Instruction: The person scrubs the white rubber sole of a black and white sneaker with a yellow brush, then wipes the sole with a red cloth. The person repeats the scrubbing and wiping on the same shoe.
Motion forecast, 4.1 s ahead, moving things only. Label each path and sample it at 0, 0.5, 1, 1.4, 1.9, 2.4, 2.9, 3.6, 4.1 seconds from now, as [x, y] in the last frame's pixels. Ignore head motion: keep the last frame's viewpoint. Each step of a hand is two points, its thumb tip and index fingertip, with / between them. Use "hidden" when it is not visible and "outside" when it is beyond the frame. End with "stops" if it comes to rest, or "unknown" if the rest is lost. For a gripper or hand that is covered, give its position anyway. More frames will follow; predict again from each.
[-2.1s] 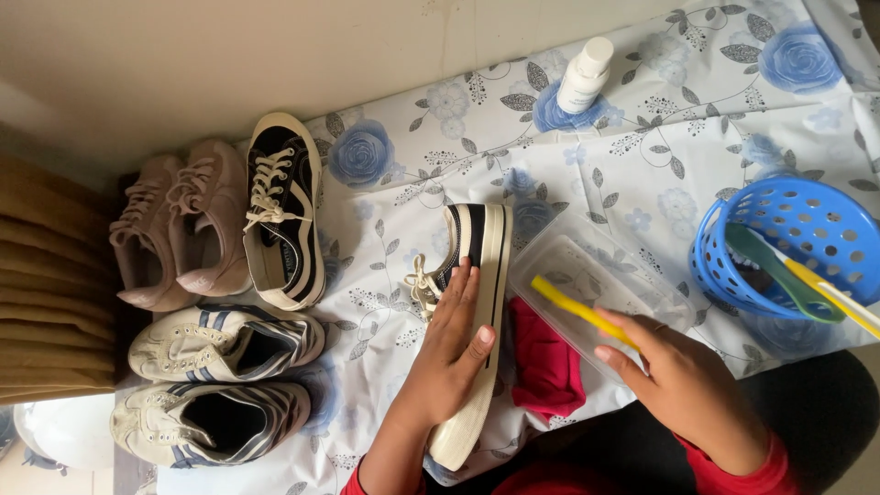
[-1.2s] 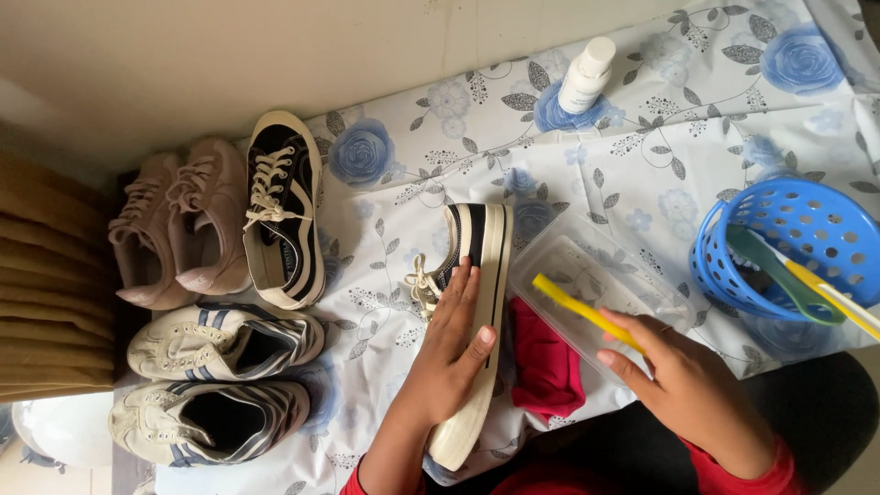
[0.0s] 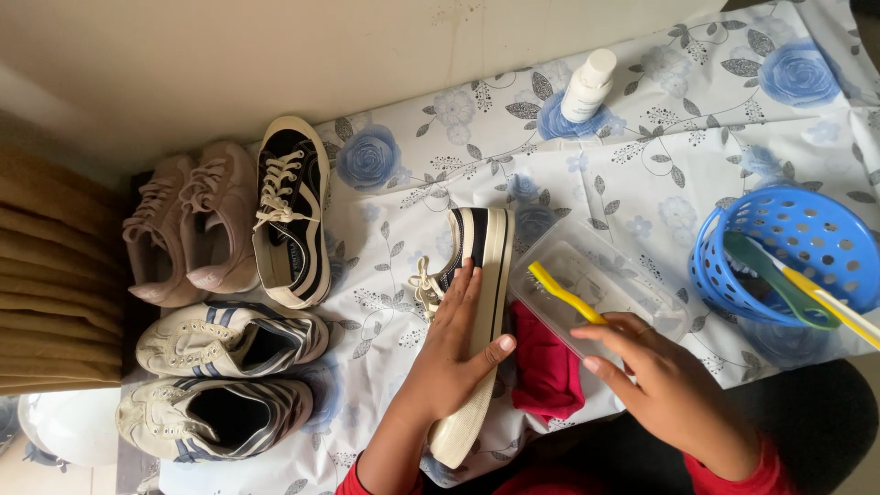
yellow brush: [584, 309] [559, 331] [557, 340] [589, 334] [612, 330] [608, 344] [615, 338] [600, 334] [527, 375]
left hand: [510, 338]/[479, 268] [540, 373]/[484, 268] [542, 370]/[485, 269] [499, 336]/[479, 272] [457, 328]/[473, 273] [467, 305]/[476, 275] [473, 374]/[464, 282] [502, 406]/[442, 332] [501, 403]/[430, 340]
right hand: [591, 363]/[574, 336] [545, 373]/[526, 350] [539, 376]/[532, 378] [588, 358]/[562, 364] [619, 355]/[611, 332] [615, 371]/[604, 341] [630, 362]/[615, 331] [621, 360]/[603, 327] [557, 384]/[530, 362]

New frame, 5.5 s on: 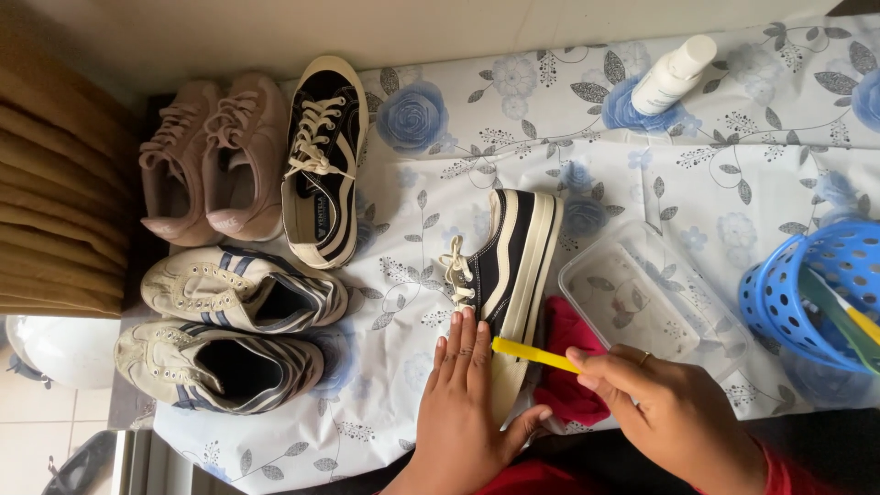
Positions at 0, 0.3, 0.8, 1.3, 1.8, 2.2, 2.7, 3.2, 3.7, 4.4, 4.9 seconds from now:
yellow brush: [567, 364] [576, 333] [572, 353] [567, 354] [578, 370] [577, 373] [572, 361] [576, 333] [579, 317] [584, 347] [582, 373]
right hand: [593, 380]/[574, 354] [594, 354]/[580, 329] [600, 373]/[580, 358] [590, 371]/[569, 349] [617, 385]/[582, 358] [618, 394]/[582, 365] [616, 379]/[575, 355] [611, 351]/[582, 332] [611, 337]/[581, 313] [614, 368]/[597, 349] [624, 394]/[586, 372]

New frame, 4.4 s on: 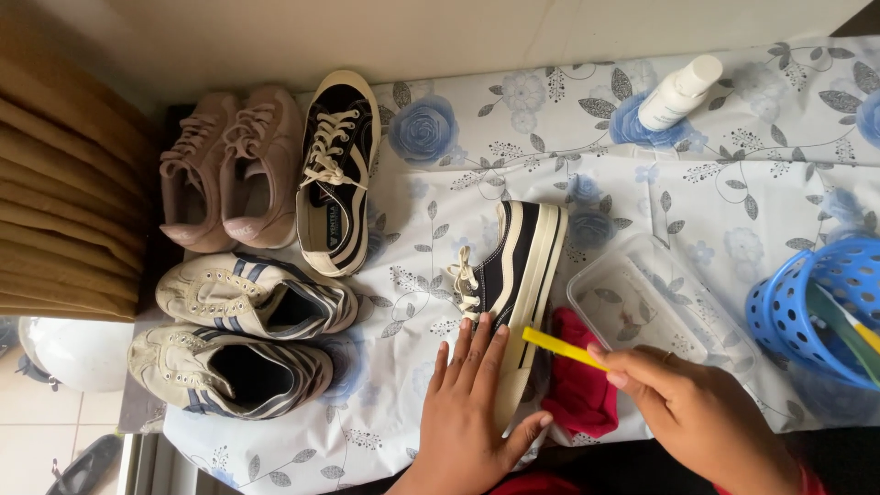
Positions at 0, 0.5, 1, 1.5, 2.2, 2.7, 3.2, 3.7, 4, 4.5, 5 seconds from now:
yellow brush: [591, 359] [589, 385] [584, 379] [595, 349] [599, 365] [596, 360] [607, 322] [608, 308] [594, 335] [591, 303] [600, 297]
left hand: [549, 415]/[504, 329] [552, 415]/[496, 325] [552, 415]/[489, 322] [554, 416]/[499, 328] [553, 414]/[504, 328] [551, 414]/[506, 330] [554, 416]/[508, 331] [552, 415]/[521, 338] [550, 412]/[529, 340] stops
right hand: [621, 381]/[604, 361] [631, 408]/[594, 384] [625, 400]/[587, 374] [623, 368]/[607, 352] [624, 387]/[611, 365] [634, 379]/[607, 362] [640, 341]/[608, 314] [648, 329]/[610, 298] [619, 353]/[593, 329] [635, 323]/[592, 296] [626, 313]/[599, 287]

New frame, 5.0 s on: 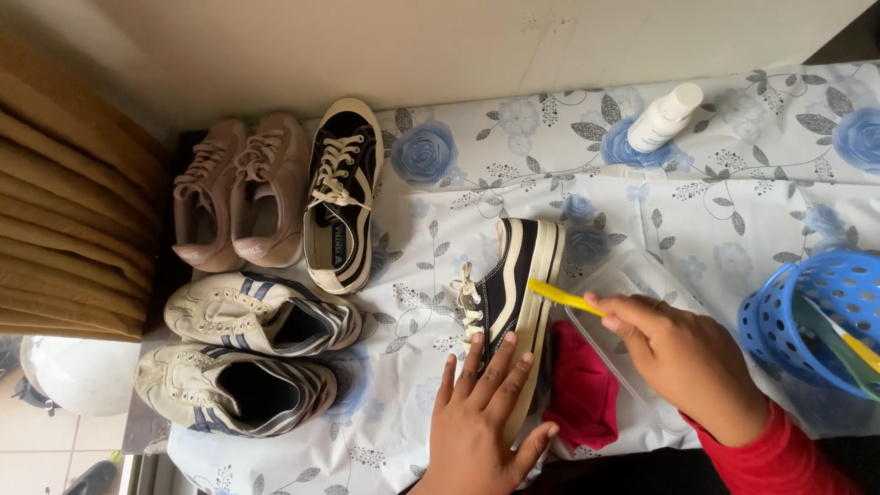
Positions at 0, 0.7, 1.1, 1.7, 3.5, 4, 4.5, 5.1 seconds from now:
yellow brush: [595, 309] [583, 340] [581, 318] [582, 354] [578, 303] [578, 301] [572, 325] [597, 316]
black and white sneaker: [507, 337] [508, 339] [508, 334] [499, 328] hidden hidden [495, 324] [509, 333]
left hand: [554, 425]/[531, 354] [553, 421]/[527, 350] [559, 419]/[525, 350] [518, 368]/[512, 348] unknown
right hand: [621, 325]/[594, 300] [608, 360]/[578, 334] [611, 345]/[578, 311] [612, 385]/[576, 343] [606, 328]/[574, 287] [598, 327]/[576, 295] [586, 349]/[562, 313] [621, 340]/[590, 304]

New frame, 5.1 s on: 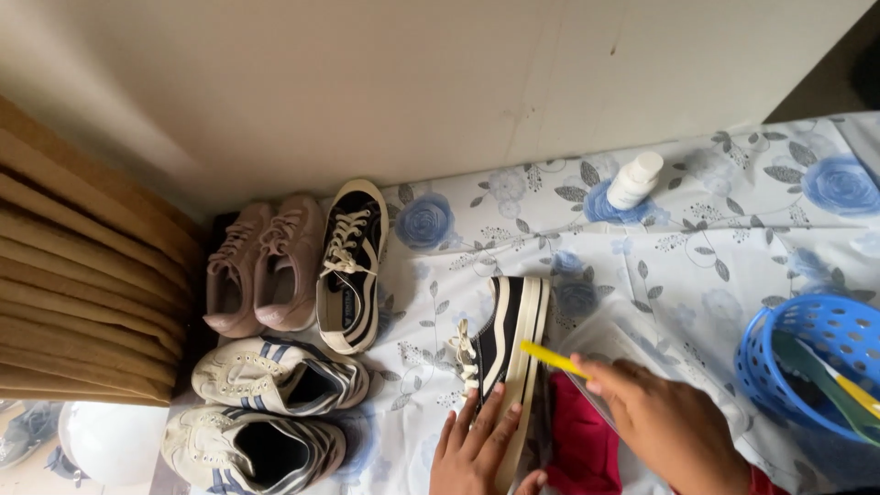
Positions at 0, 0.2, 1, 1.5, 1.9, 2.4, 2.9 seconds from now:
yellow brush: [579, 370] [608, 368] [634, 394] [633, 402] stops
red cloth: [582, 439] [582, 439] [582, 439] [549, 427] [515, 403] [518, 428] [513, 426]
left hand: [548, 472]/[519, 403] [549, 473]/[520, 403] [548, 477]/[499, 396] stops
right hand: [610, 393]/[577, 358] [628, 394]/[598, 356] [606, 445]/[612, 417] [574, 451]/[572, 443] [530, 445]/[508, 437] [528, 379]/[539, 389] [522, 391]/[523, 380]

